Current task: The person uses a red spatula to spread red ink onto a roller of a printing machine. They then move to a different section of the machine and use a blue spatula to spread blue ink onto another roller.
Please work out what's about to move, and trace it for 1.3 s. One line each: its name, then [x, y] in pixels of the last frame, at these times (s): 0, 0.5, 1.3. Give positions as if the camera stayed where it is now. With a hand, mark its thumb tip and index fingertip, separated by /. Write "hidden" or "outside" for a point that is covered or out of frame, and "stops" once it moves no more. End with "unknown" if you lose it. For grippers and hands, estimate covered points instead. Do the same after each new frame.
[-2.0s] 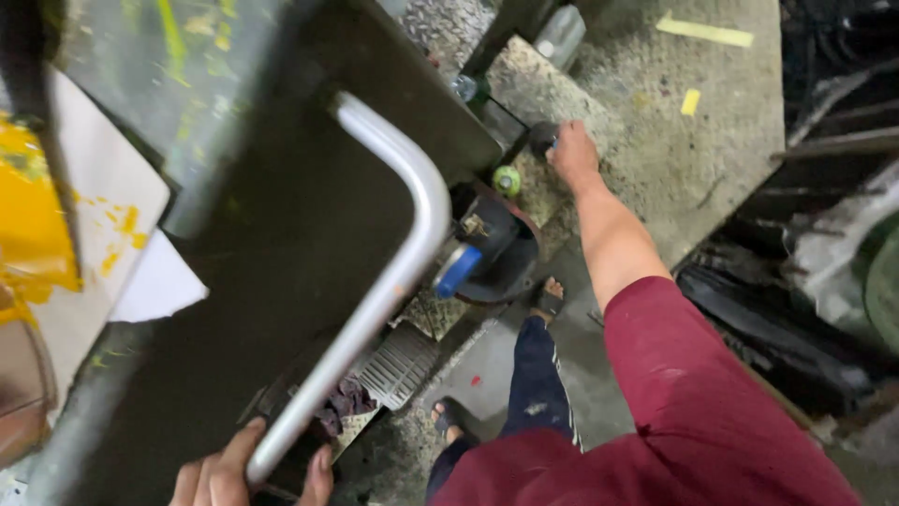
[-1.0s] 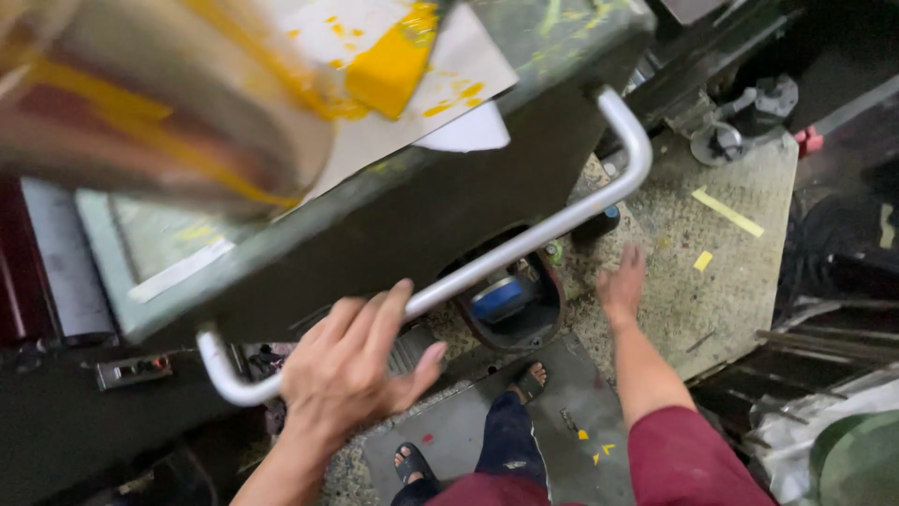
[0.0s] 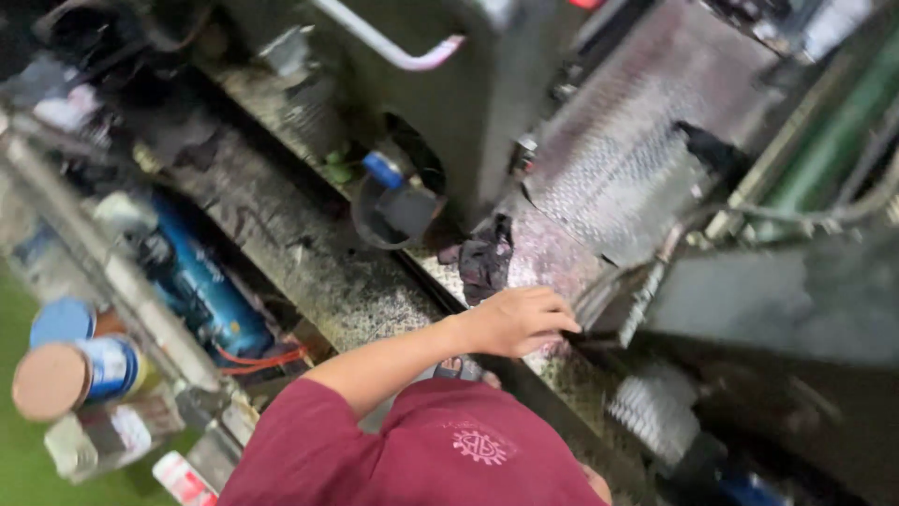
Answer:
left hand: [551, 344]/[573, 334] [415, 327]/[419, 296] [213, 269]/[203, 248]
right hand: [569, 459]/[573, 460] [499, 191]/[492, 169] [375, 52]/[393, 47]

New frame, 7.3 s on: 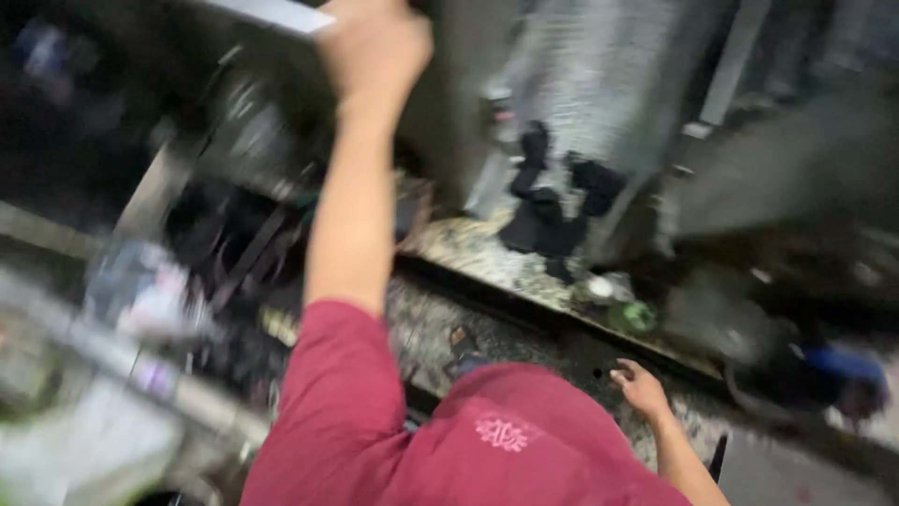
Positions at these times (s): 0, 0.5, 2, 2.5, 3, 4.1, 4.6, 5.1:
small metal pin tool: [620, 374] [745, 504] outside outside outside hidden hidden hidden
left hand: [403, 17]/[394, 1] outside outside unknown
right hand: [612, 371]/[620, 358] [741, 499]/[746, 498] outside outside outside outside outside outside

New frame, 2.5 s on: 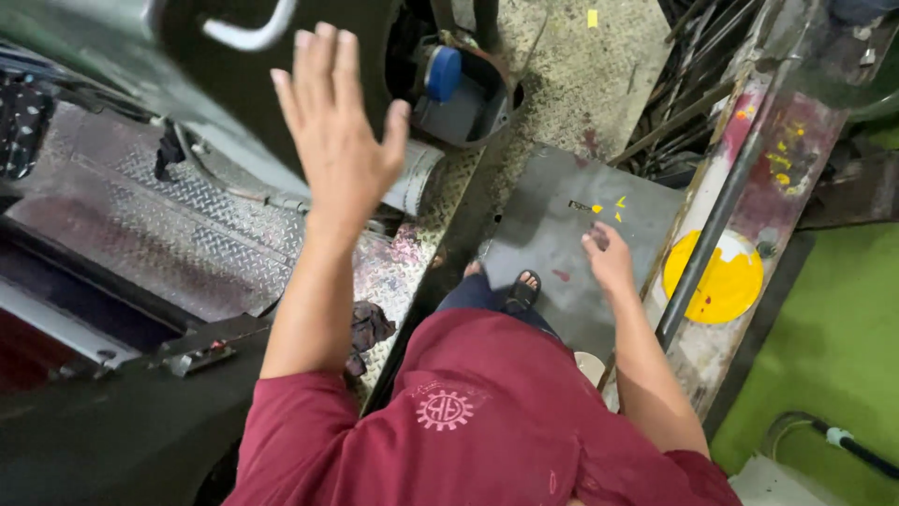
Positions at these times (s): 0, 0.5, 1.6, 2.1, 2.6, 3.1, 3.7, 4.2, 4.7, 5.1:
clear greenish bottle with blue cap: hidden hidden outside outside outside outside [553, 60] [423, 246] [383, 400] outside
small metal pin tool: [597, 236] [587, 143] hidden hidden hidden hidden hidden hidden hidden hidden
left hand: [401, 107]/[346, 36] outside outside unknown
right hand: [585, 237]/[595, 223] [579, 140]/[586, 131] outside outside outside outside [554, 36]/[556, 21] [432, 208]/[416, 208] [388, 334]/[372, 336] [353, 486]/[339, 488]

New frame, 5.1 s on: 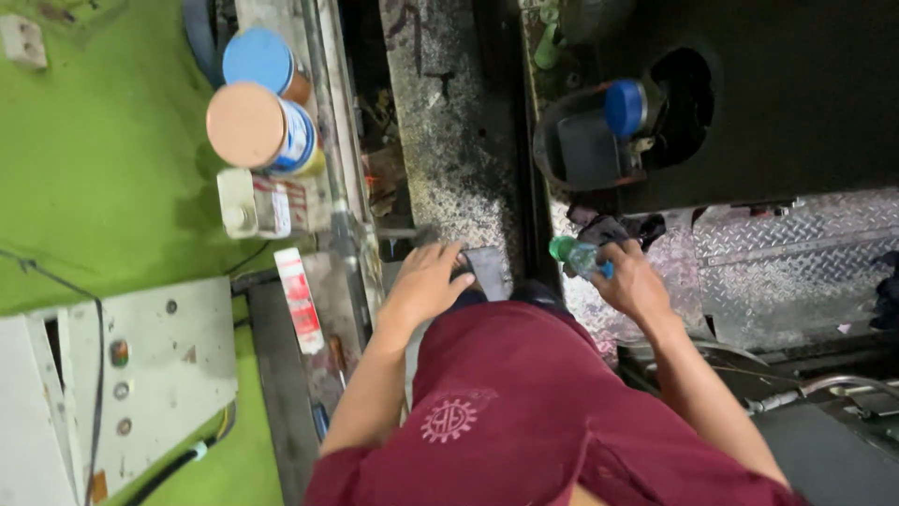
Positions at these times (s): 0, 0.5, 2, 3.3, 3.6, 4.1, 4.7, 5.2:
clear greenish bottle with blue cap: [580, 256] [527, 107] outside outside stops
left hand: [472, 281]/[462, 245] [427, 187]/[408, 164] outside outside outside outside outside outside
right hand: [595, 277]/[604, 260] [538, 97]/[542, 78] outside outside outside outside outside unknown

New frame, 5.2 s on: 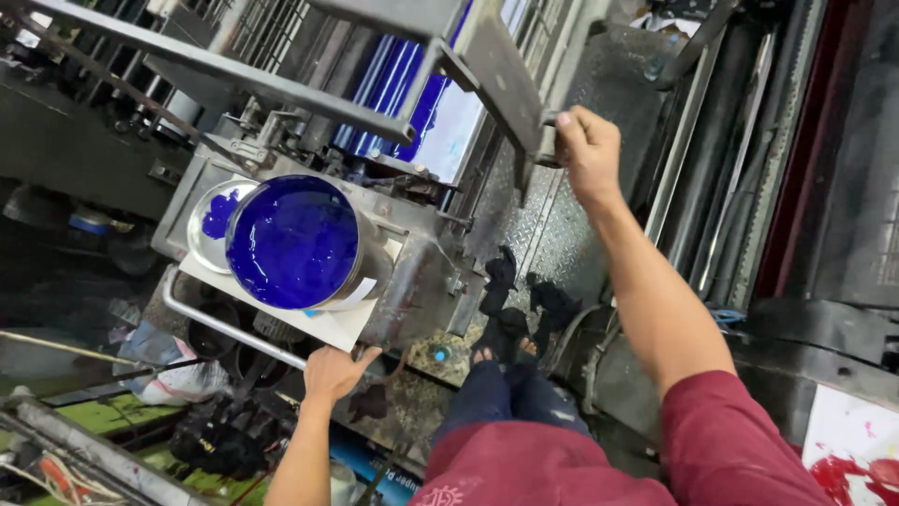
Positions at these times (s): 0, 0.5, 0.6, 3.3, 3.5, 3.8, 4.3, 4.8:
left hand: [379, 350]/[353, 348] [383, 364]/[363, 347] [390, 371]/[380, 353] unknown
right hand: [562, 114]/[557, 140] [570, 135]/[569, 135] [561, 133]/[564, 148] [471, 269]/[468, 266] [487, 251]/[481, 236] [522, 261]/[515, 243] [565, 211]/[564, 211] [529, 129]/[523, 121]

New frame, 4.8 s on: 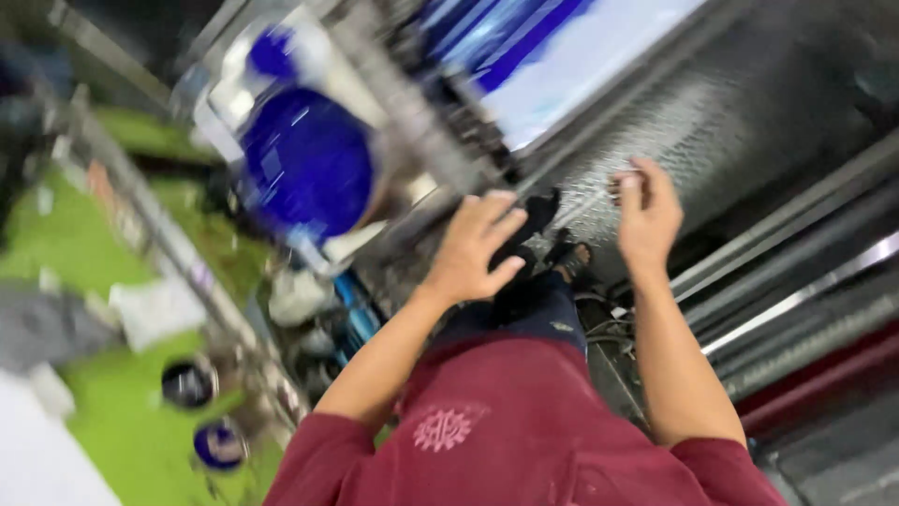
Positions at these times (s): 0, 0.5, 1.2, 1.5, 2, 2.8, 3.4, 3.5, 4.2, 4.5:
blue ink spatula: hidden [220, 231] [247, 143] [250, 152] outside outside outside outside outside outside
small metal pin tool: [615, 188] [561, 213] [468, 256] hidden hidden outside hidden hidden hidden hidden
left hand: [515, 261]/[513, 211] [400, 333]/[394, 312] [311, 174]/[304, 182] [287, 177]/[277, 175] [220, 295]/[207, 314] outside outside outside outside outside
right hand: [622, 178]/[623, 162] [406, 187]/[401, 179] [472, 241]/[472, 223] [475, 250]/[475, 231] [456, 270]/[453, 249] outside outside outside unknown

